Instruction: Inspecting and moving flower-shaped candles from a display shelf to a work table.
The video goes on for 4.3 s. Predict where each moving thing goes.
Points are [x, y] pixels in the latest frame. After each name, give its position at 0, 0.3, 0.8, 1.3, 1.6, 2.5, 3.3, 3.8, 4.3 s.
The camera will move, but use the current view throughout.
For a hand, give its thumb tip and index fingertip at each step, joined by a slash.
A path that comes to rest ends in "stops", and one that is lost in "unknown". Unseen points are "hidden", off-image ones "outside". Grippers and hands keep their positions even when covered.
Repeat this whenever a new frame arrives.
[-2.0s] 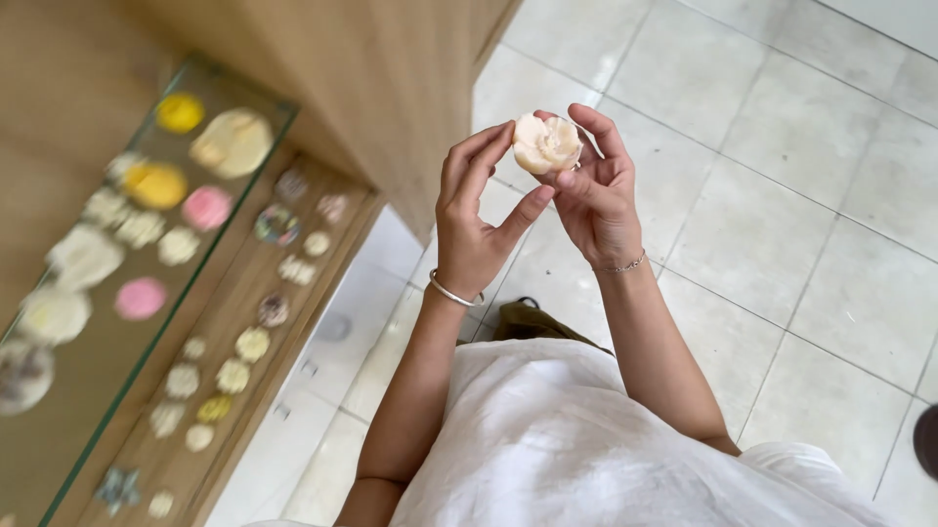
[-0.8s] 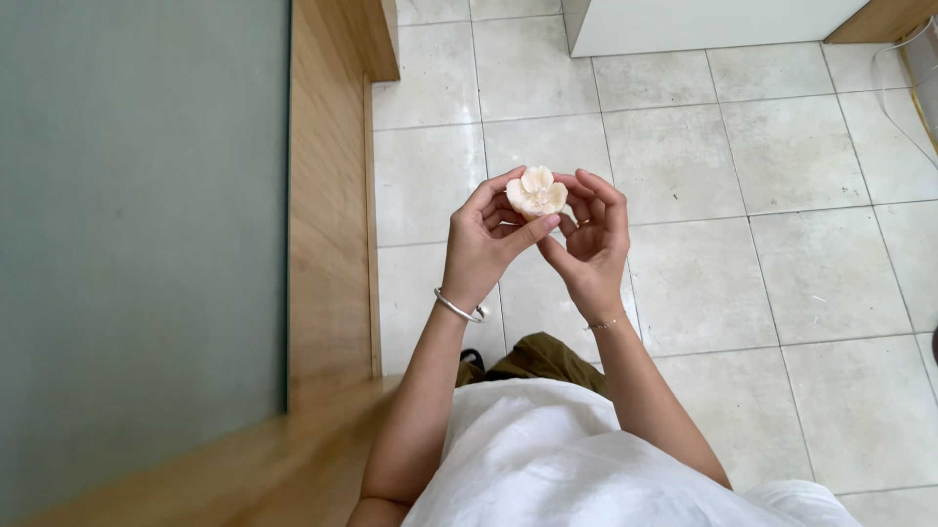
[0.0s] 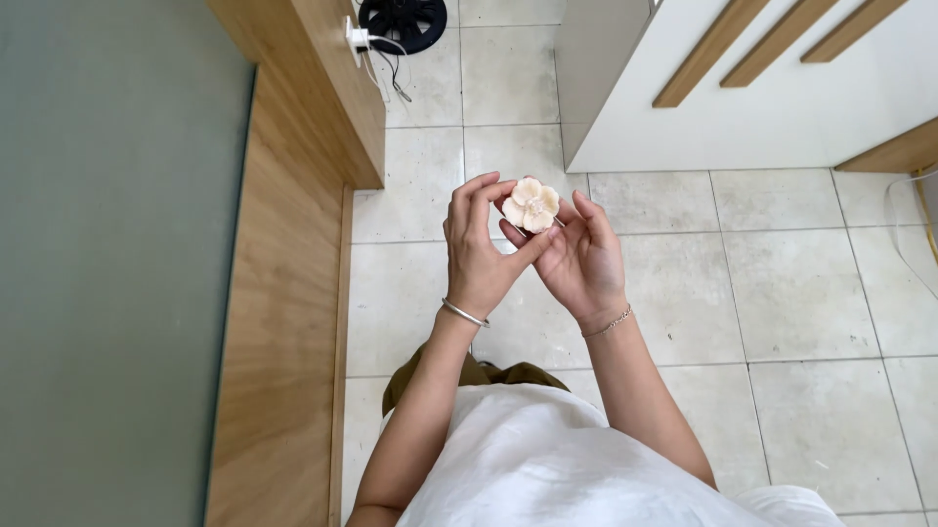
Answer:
cream flower candle: [531, 205] [534, 67] outside outside outside outside outside outside outside
left hand: [550, 230]/[511, 185] [556, 89]/[518, 28] outside outside outside outside outside outside outside
right hand: [581, 193]/[529, 184] [578, 57]/[533, 55] outside outside outside outside outside outside outside

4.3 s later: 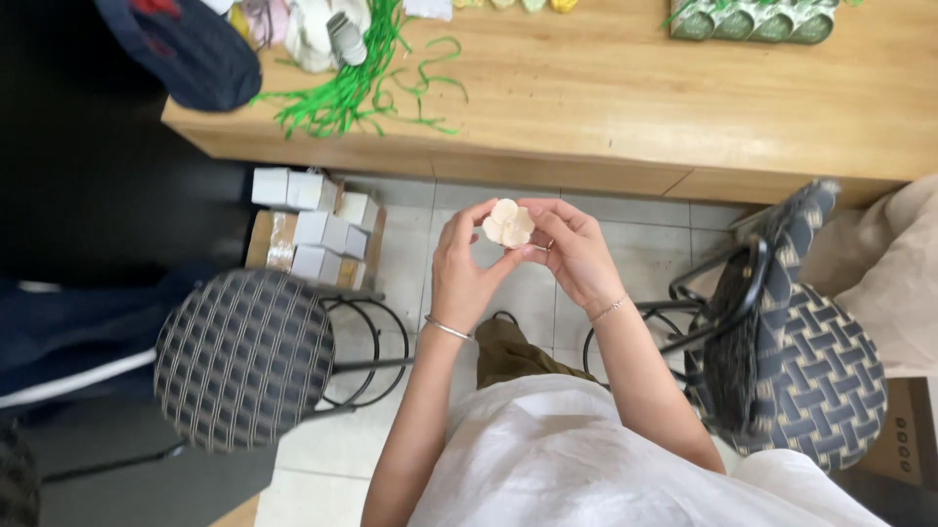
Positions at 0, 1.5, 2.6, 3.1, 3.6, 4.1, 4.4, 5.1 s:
cream flower candle: [507, 224] outside [589, 6] outside outside hidden hidden hidden
left hand: [530, 247]/[493, 201] [550, 44]/[552, 18] [550, 82]/[537, 74] [574, 70]/[558, 65] [493, 95]/[474, 94] [354, 357]/[327, 367] outside outside
right hand: [541, 208]/[521, 203] [591, 21]/[615, 6] [582, 28]/[590, 1] [586, 32]/[589, 12] [483, 59]/[471, 53] [340, 264]/[318, 264] [325, 426]/[301, 442] outside

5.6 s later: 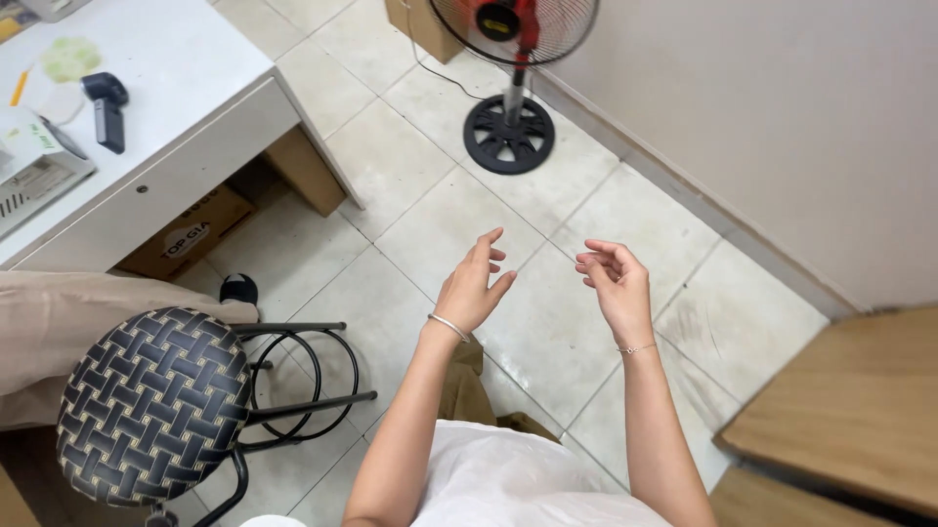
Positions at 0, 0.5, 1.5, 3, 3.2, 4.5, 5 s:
left hand: [514, 275]/[499, 229] [403, 88]/[385, 55] outside outside outside outside outside
right hand: [588, 259]/[586, 245] [459, 77]/[456, 70] outside outside outside outside outside

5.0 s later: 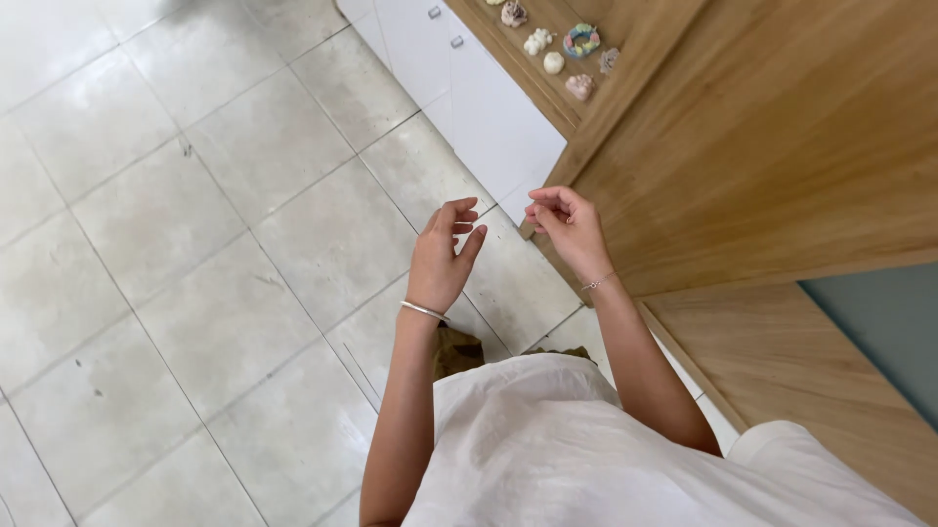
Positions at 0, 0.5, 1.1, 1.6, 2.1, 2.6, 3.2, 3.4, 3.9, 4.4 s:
purple speckled flower candle: [513, 13] [513, 13] [513, 13] [522, 27] outside outside [509, 74] [516, 153] [532, 361] outside
left hand: [484, 229]/[472, 202] [432, 95]/[430, 75] outside outside outside outside [493, 61]/[530, 83] [508, 142]/[540, 161] [516, 340]/[557, 368] outside
right hand: [539, 207]/[533, 197] [502, 105]/[496, 100] [503, 13]/[515, 2] [505, 32]/[536, 12] outside outside [490, 51]/[524, 68] [489, 119]/[531, 147] [503, 352]/[533, 383] outside

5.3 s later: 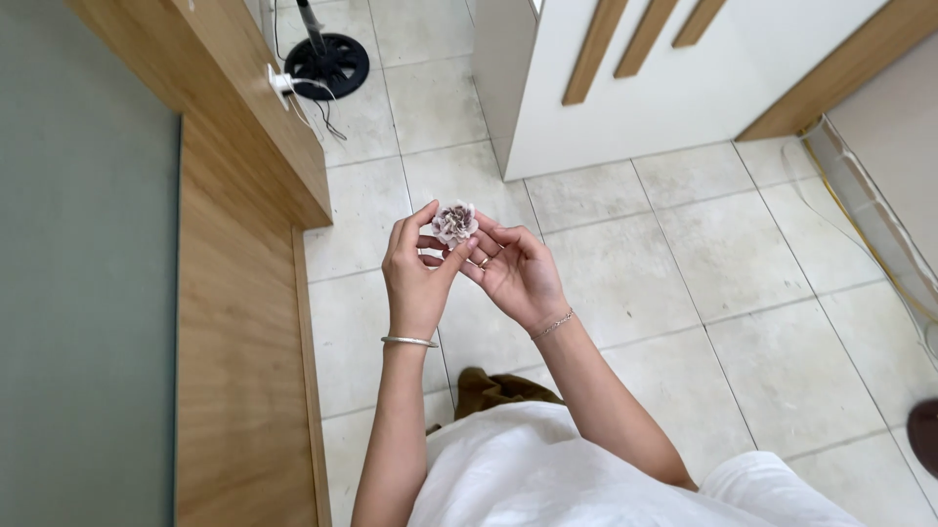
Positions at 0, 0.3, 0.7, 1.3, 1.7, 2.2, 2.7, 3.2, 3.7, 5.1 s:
purple speckled flower candle: [454, 224] [434, 111] outside outside outside outside outside outside outside outside
left hand: [470, 240]/[438, 201] [449, 126]/[417, 92] outside outside outside outside outside outside outside outside
right hand: [499, 228]/[465, 209] [477, 117]/[445, 105] outside outside outside outside outside outside outside outside

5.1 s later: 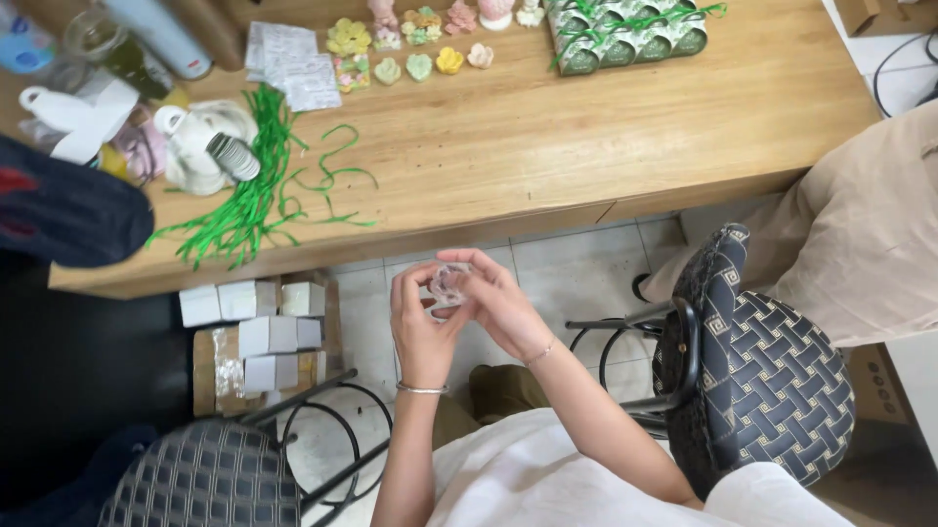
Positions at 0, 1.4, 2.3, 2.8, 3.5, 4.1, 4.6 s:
purple speckled flower candle: [450, 284] [519, 77] [511, 42] stops
left hand: [473, 294]/[436, 269] [460, 162]/[454, 135] [445, 171]/[429, 167] [446, 175]/[427, 170] [456, 175]/[438, 169] [498, 141]/[483, 138] [477, 147]/[457, 135]
right hand: [453, 277]/[440, 260] [509, 95]/[531, 58] [505, 59]/[515, 25] [502, 69]/[510, 31] [510, 70]/[517, 21] [539, 107]/[536, 105] [493, 129]/[486, 125]

